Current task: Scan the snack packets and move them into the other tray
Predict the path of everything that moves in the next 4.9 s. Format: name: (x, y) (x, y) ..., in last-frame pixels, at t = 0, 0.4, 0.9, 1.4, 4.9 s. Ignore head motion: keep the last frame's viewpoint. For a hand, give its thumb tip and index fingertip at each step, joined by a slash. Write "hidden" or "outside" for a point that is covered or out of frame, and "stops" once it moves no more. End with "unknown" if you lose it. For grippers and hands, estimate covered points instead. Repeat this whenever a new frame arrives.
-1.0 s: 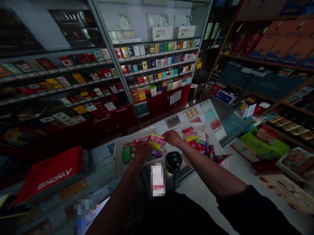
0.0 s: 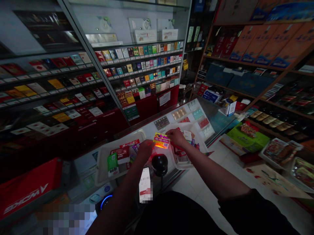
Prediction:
yellow snack packet: (161, 140) (179, 141) (191, 144) (188, 147) (192, 150)
dark red snack packet: (121, 155) (121, 155) (121, 155) (121, 155) (161, 148)
left hand: (154, 143)/(154, 144) (173, 144)/(173, 145) (191, 150)/(192, 151) (187, 151)/(187, 149) (153, 149)/(155, 150)
right hand: (168, 136)/(166, 135) (184, 136)/(182, 136) unknown

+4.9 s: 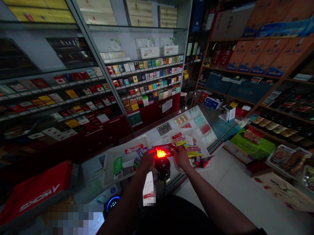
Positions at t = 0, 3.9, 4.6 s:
dark red snack packet: (164, 151) (193, 148) (193, 148)
green snack packet: (118, 166) (114, 163) (135, 157)
left hand: (157, 152)/(158, 153) (106, 170)/(107, 167) (123, 159)/(125, 156)
right hand: (174, 150)/(175, 150) (122, 165)/(119, 162) (144, 151)/(141, 150)

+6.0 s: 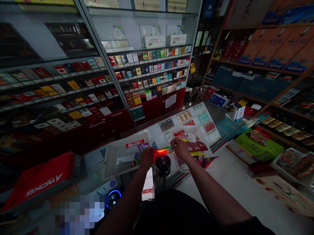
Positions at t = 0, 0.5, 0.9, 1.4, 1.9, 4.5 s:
green snack packet: (164, 151) (168, 148) (182, 149) (192, 161) (192, 164) (192, 166)
left hand: (155, 151)/(156, 152) (159, 147)/(160, 147) (173, 147)/(174, 146) (185, 160)/(185, 160) (188, 163)/(187, 163) (127, 153)/(128, 152)
right hand: (173, 145)/(171, 145) (178, 143)/(176, 142) (193, 144)/(190, 143) (200, 153)/(199, 155) (196, 159)/(195, 160) (143, 158)/(142, 152)

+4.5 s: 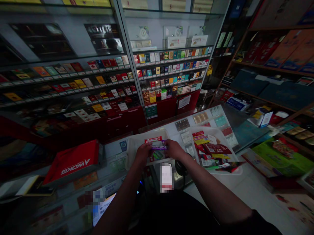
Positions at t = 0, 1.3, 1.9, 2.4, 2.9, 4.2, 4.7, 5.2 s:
purple candy bar: (158, 147) (176, 148) (184, 142) (205, 152) stops
left hand: (153, 145)/(152, 145) (168, 148)/(168, 146) (178, 142)/(176, 139) (209, 146)/(206, 143) (208, 148)/(207, 146) unknown
right hand: (166, 152)/(165, 146) (190, 147)/(187, 145) (199, 139)/(197, 137) (216, 139)/(215, 140) (213, 137)/(211, 139) unknown

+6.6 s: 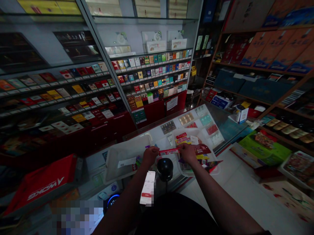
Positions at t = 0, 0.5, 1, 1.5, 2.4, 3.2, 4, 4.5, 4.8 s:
long red candy pack: (169, 151) (180, 149) (193, 156) (193, 160) (199, 159) stops
green and purple gum pack: (139, 160) (139, 160) (139, 160) (139, 160) hidden (141, 161) (139, 153) (151, 151) (160, 150)
left hand: (158, 153)/(159, 150) (170, 150)/(173, 148) (188, 164)/(192, 163) (192, 168)/(195, 169) (137, 156)/(138, 155) (136, 163)/(139, 159) (129, 159)/(132, 151) (143, 154)/(144, 150) (154, 150)/(153, 149)
right hand: (181, 149)/(178, 148) (192, 146)/(190, 143) (203, 146)/(200, 144) (201, 145)/(200, 143) (153, 149)/(152, 148) (140, 166)/(141, 164) (143, 157)/(142, 153) (156, 152)/(156, 149) (165, 147)/(164, 146)

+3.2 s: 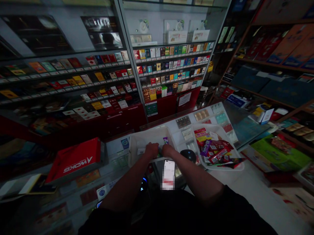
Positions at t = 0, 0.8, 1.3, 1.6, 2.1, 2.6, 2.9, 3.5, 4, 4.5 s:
green and purple gum pack: (160, 150) (162, 141) (176, 140) (185, 139) (190, 140) (188, 140) (185, 141) (185, 142) (194, 135) (206, 136)
left hand: (157, 151)/(159, 148) (155, 146)/(157, 138) (172, 141)/(171, 138) (182, 139)/(179, 138) (186, 138)/(184, 139) (185, 139)/(182, 138) (183, 139)/(180, 138) (180, 140)/(178, 140) (193, 136)/(192, 135) (207, 139)/(207, 137)
right hand: (162, 154)/(162, 152) (168, 145)/(166, 141) (183, 142)/(181, 138) (193, 137)/(190, 136) (197, 137)/(195, 140) (194, 137)/(192, 139) (192, 140)/(190, 138) (191, 141)/(189, 140) (201, 135)/(199, 134) (211, 133)/(209, 132)

